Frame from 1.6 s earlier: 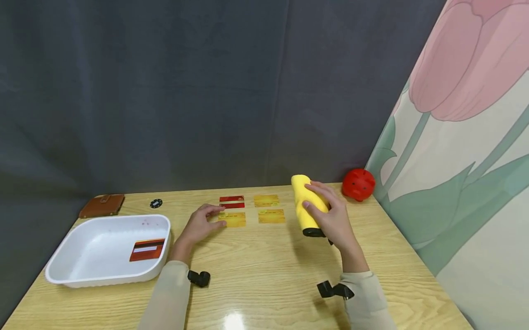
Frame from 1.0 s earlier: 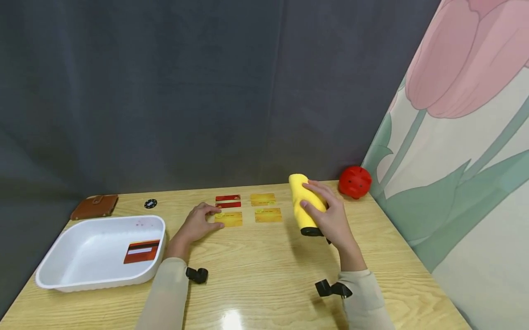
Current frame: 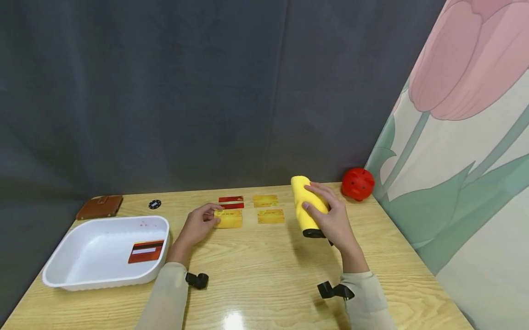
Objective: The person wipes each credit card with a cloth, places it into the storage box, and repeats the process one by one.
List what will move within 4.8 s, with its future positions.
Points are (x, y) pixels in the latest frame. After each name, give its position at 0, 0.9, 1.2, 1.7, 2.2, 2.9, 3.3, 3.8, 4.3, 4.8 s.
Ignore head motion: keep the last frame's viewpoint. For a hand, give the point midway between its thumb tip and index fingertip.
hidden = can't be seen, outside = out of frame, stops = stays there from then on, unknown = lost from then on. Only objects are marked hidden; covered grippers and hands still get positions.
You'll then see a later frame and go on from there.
yellow cloth with black trim: (308, 206) (297, 210) (279, 218) (263, 227) (264, 225) (281, 216) (290, 211) (294, 210) stops
gold credit card: (229, 219) (237, 213) (242, 210) (237, 214) (241, 212) (244, 208) (243, 208) (239, 209) (233, 202) (233, 203)
left hand: (227, 216) (234, 213) (238, 212) (244, 211) (245, 210) (238, 209) (235, 209) (235, 209) (227, 207) (224, 201)
right hand: (310, 196) (297, 201) (280, 209) (260, 220) (264, 217) (281, 207) (290, 202) stops

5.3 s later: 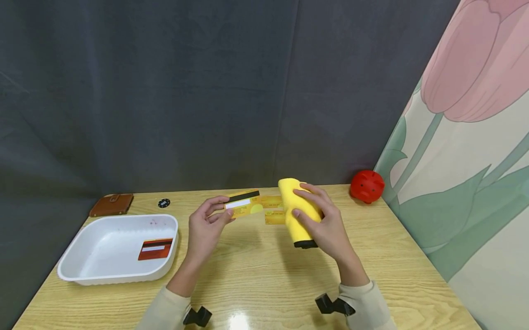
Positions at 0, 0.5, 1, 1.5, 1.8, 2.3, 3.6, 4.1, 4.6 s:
yellow cloth with black trim: (298, 213) (281, 223) (268, 229) (272, 226) (279, 223) (301, 211) (320, 205) stops
gold credit card: (242, 205) (249, 212) (244, 217) (248, 217) (253, 215) (255, 213) (139, 219) (144, 234) (151, 241)
left hand: (237, 206) (246, 210) (251, 212) (253, 214) (253, 214) (248, 211) (132, 218) (139, 231) (147, 236)
right hand: (299, 203) (281, 213) (267, 221) (270, 218) (278, 213) (302, 203) (321, 194) stops

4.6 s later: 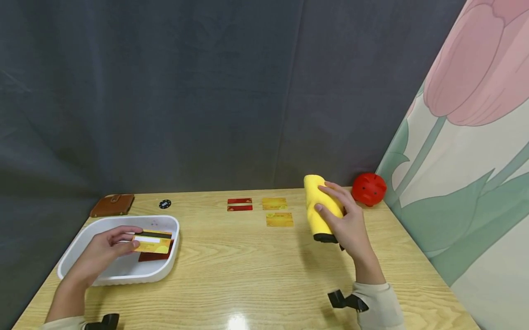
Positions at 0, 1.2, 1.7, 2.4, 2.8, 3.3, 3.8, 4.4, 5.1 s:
left hand: (148, 237) (155, 237) (154, 235) (152, 238) (150, 237) (171, 221) (251, 212) (274, 214) (278, 218)

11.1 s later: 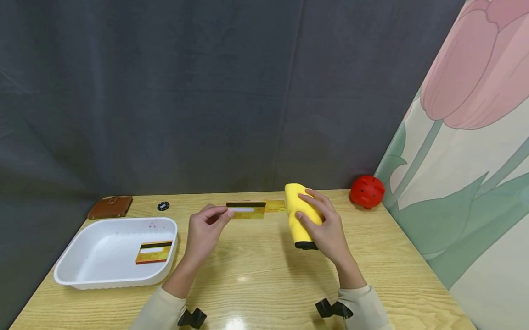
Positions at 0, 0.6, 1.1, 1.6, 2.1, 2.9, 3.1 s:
yellow cloth with black trim: (303, 215) (302, 216) (299, 218) (278, 230) (272, 233) (292, 222) (302, 217)
gold credit card: (246, 211) (245, 211) (249, 212) (250, 218) (248, 223) (257, 218) (250, 213)
left hand: (238, 211) (236, 205) (244, 212) (252, 218) (255, 219) (250, 217) (242, 212)
right hand: (304, 206) (303, 206) (299, 208) (278, 220) (270, 224) (292, 213) (302, 207)

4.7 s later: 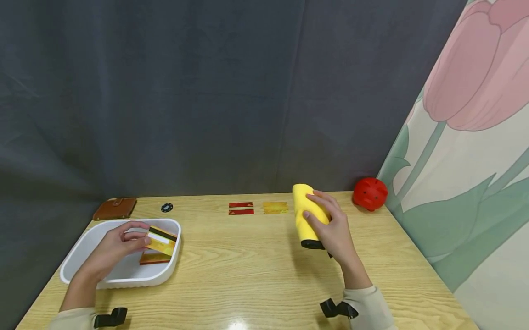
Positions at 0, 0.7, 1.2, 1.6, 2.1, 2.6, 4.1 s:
gold credit card: (160, 241) (158, 246) (159, 246) (161, 242) (160, 243) (149, 253) (149, 253)
left hand: (156, 234) (153, 239) (154, 238) (156, 237) (154, 239) (153, 236) (241, 204)

